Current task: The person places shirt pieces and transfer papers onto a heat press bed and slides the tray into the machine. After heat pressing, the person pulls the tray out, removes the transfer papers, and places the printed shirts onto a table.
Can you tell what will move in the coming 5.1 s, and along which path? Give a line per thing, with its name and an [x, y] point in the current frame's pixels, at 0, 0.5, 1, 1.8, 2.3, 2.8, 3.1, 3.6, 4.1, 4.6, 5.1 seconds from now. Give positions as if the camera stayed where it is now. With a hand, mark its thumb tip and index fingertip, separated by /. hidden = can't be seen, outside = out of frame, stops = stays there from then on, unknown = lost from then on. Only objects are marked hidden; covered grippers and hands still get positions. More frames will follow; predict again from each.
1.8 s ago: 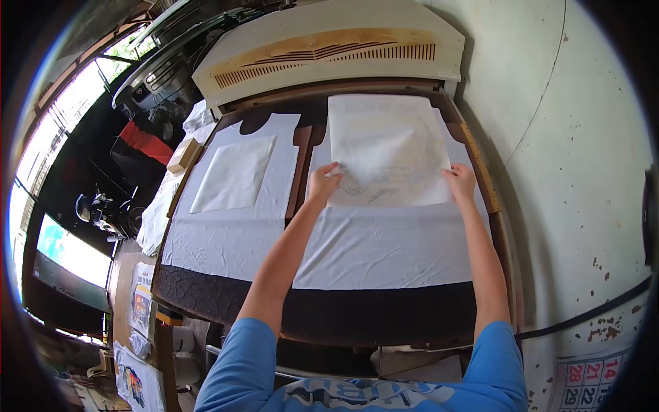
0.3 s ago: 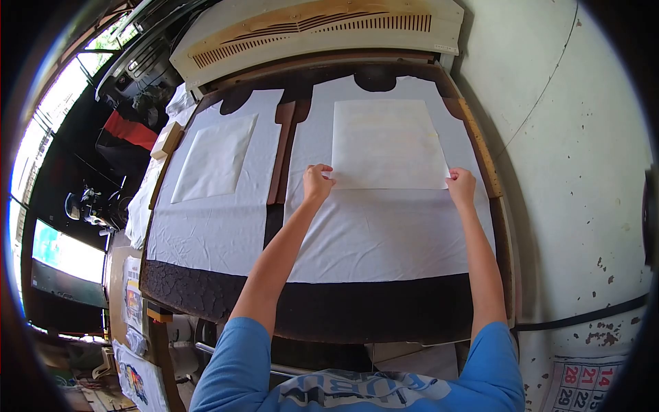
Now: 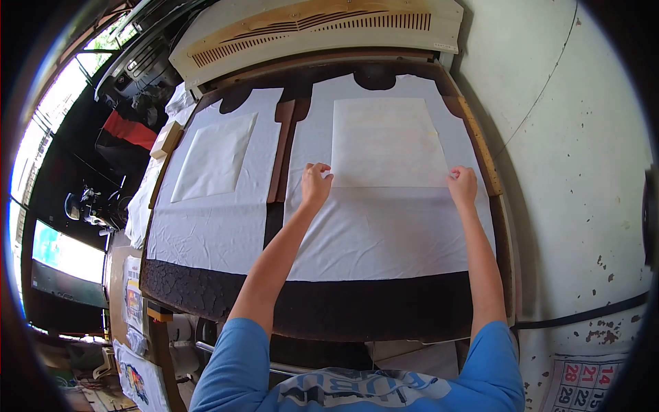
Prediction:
left hand: [332, 178]/[328, 171] [332, 189]/[329, 188] [265, 312]/[263, 310] [223, 343]/[224, 341] [225, 345]/[225, 343] [225, 346]/[225, 344] [225, 345]/[225, 343] [226, 344]/[226, 343] [228, 342]/[229, 341] [232, 339]/[232, 338] [230, 333]/[230, 332]
right hand: [452, 176]/[454, 174] [453, 181]/[457, 182] [393, 277]/[398, 278] [340, 361]/[349, 369] [342, 362]/[349, 367] [342, 363]/[348, 369] [344, 363]/[349, 370] [346, 362]/[350, 369] [346, 360]/[349, 370] [429, 192]/[444, 196] [433, 164]/[445, 164]

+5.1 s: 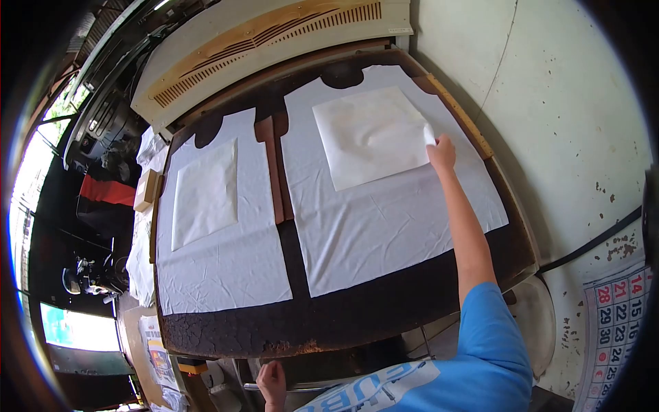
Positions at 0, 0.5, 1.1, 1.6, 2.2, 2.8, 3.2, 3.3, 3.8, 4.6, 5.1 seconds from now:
printed transfer paper: [372, 136] [268, 202] [301, 325] [357, 310] [349, 329] [364, 225] [376, 124] [380, 130] [380, 138] [376, 131] [375, 131]
left hand: [277, 365]/[277, 364] [219, 303]/[247, 262] [260, 338]/[280, 324] [320, 340]/[331, 320] [318, 345]/[329, 328] [354, 296]/[352, 274] [334, 166]/[316, 151] [338, 171]/[318, 157] [338, 182]/[333, 169] [336, 175]/[334, 166] [334, 174]/[333, 166]
right hand: [425, 144]/[436, 141] [317, 344]/[317, 348] [339, 406]/[320, 405] [499, 347]/[504, 300] [507, 356]/[513, 309] [486, 172]/[477, 162] [444, 125]/[446, 123] [439, 140]/[446, 135] [442, 150]/[445, 146] [438, 144]/[441, 138] [435, 143]/[440, 137]

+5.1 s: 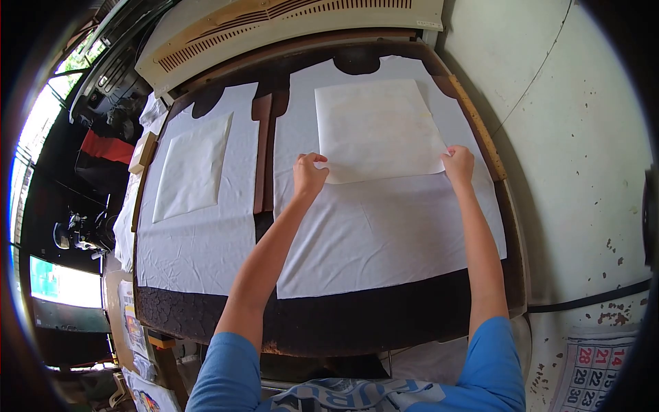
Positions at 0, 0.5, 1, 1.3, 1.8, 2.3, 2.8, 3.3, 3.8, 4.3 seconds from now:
printed transfer paper: [377, 130] [375, 131] [369, 134] [364, 132] [334, 158] [339, 169] [346, 192] [368, 215] [347, 199] hidden
heat press tray with metal handle: [272, 203] [272, 203] [272, 203] [272, 203] [272, 203] [273, 200] [267, 211] [260, 232] [261, 221] [272, 188]
left hand: [324, 171]/[324, 161] [322, 177]/[322, 171] [266, 292]/[271, 286] [239, 349]/[243, 344] [237, 366]/[238, 361] [239, 370]/[240, 365] [235, 364]/[236, 362] [206, 392]/[203, 388] [197, 361]/[199, 359] [192, 359]/[201, 360]
right hand: [444, 154]/[451, 149] [447, 156]/[455, 153] [414, 170]/[428, 161] [416, 168]/[428, 161] [316, 380]/[321, 383] [324, 377]/[332, 385] [318, 376]/[327, 383] [287, 389]/[291, 385] [265, 340]/[279, 337] [271, 260]/[286, 256]

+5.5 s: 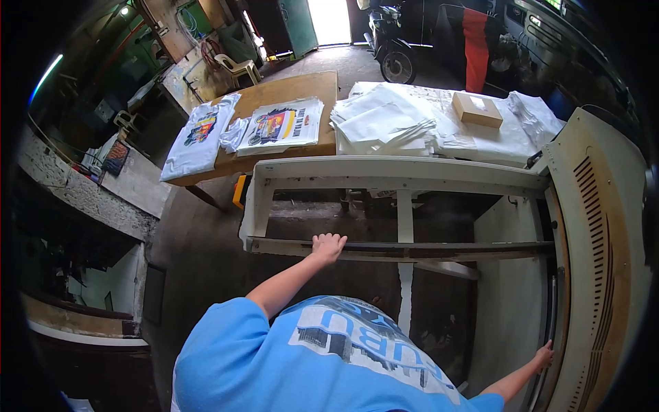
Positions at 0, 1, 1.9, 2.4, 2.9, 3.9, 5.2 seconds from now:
heat press tray with metal handle: [559, 273] [563, 263] outside stops
left hand: [346, 238]/[337, 241] [348, 247]/[336, 241] [277, 266]/[278, 257] [238, 342]/[241, 343] [241, 347]/[245, 347] [198, 373]/[201, 373] [176, 396]/[179, 407]
right hand: [551, 340]/[552, 352] [554, 338]/[560, 350] [360, 231]/[370, 238] [378, 230]/[388, 232] [314, 165]/[314, 158] [147, 332]/[146, 333] [151, 386]/[152, 388]

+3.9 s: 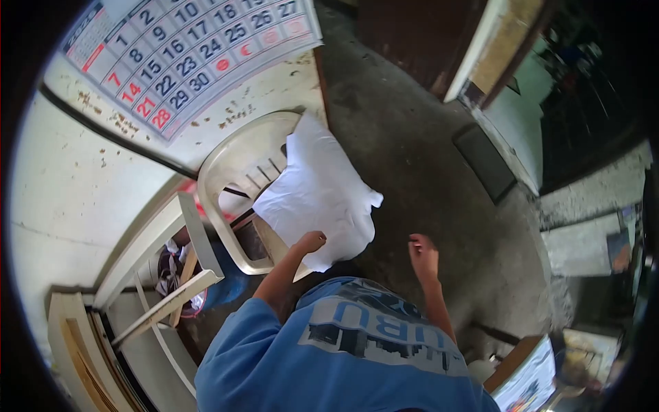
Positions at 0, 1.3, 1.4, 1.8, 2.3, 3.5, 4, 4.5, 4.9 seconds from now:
bunch of white shirt pieces: [321, 196] [310, 198] [312, 201] [342, 169] [309, 173] [310, 196] [310, 183] [245, 199] [194, 189]
left hand: [325, 242]/[325, 239] [309, 191]/[291, 181] [311, 188]/[297, 176] [315, 170]/[310, 164] [284, 187]/[272, 181] [348, 215]/[342, 215] [336, 216]/[331, 215] [237, 205]/[242, 207] [162, 150]/[177, 152]
right hand: [415, 244]/[416, 238] [345, 159]/[342, 157] [355, 157]/[352, 157] [352, 97]/[347, 96] [307, 114]/[301, 116] [296, 137]/[287, 132] [316, 107]/[312, 104] [244, 167]/[245, 165] [274, 174]/[280, 174]

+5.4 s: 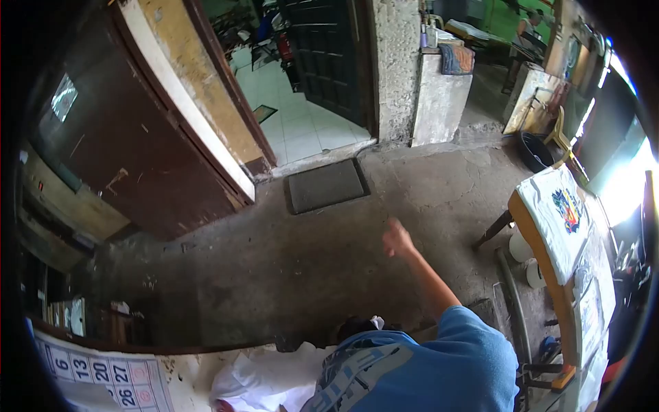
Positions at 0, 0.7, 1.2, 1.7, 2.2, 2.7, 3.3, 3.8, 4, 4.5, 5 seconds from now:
bunch of white shirt pieces: [270, 379] [276, 395] [273, 403] outside [273, 405] [272, 404] [274, 404] [275, 406] [271, 407] outside [309, 410]
left hand: [199, 400]/[202, 392] [212, 407]/[209, 400] outside [371, 404]/[367, 402] [345, 406]/[343, 403] [331, 407]/[329, 405] [339, 405]/[338, 403] [339, 405]/[337, 403] [338, 402]/[336, 399] [357, 387]/[355, 385] [372, 380]/[371, 380]
right hand: [388, 235]/[388, 224] [257, 250]/[248, 241] [248, 378]/[245, 372] [194, 392]/[201, 400] [229, 371]/[232, 373] [240, 379]/[239, 376] [240, 380]/[239, 377] [267, 384]/[265, 375] [255, 398]/[260, 392] outside [266, 369]/[266, 370]

